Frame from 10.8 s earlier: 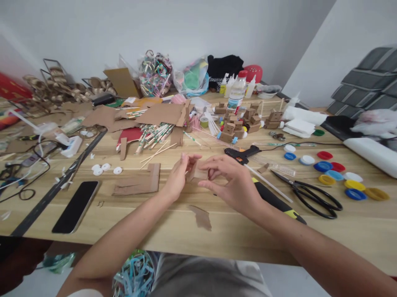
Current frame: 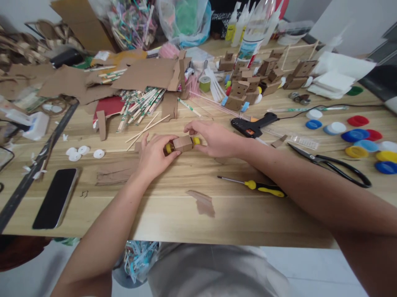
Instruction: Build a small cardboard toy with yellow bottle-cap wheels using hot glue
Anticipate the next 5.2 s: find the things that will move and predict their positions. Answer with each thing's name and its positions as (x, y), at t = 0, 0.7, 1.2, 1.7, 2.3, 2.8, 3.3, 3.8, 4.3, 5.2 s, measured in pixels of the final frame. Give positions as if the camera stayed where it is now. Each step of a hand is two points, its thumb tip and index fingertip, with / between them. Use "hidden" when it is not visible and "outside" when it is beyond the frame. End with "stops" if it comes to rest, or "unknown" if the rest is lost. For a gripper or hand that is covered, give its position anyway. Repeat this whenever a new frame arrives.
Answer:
left hand: (174, 151)/(177, 141) (173, 151)/(178, 139) (174, 148)/(178, 139) (174, 149)/(178, 140) (172, 148)/(170, 149) (173, 148)/(172, 148) (172, 149)/(171, 148) (175, 148)/(178, 139) stops
right hand: (195, 146)/(183, 136) (194, 143)/(182, 134) (194, 143)/(182, 133) (185, 145)/(180, 141) (186, 145)/(183, 143) (186, 145)/(183, 145) (185, 144)/(184, 145) (186, 145)/(181, 143) (187, 145)/(186, 142) (188, 145)/(187, 143)

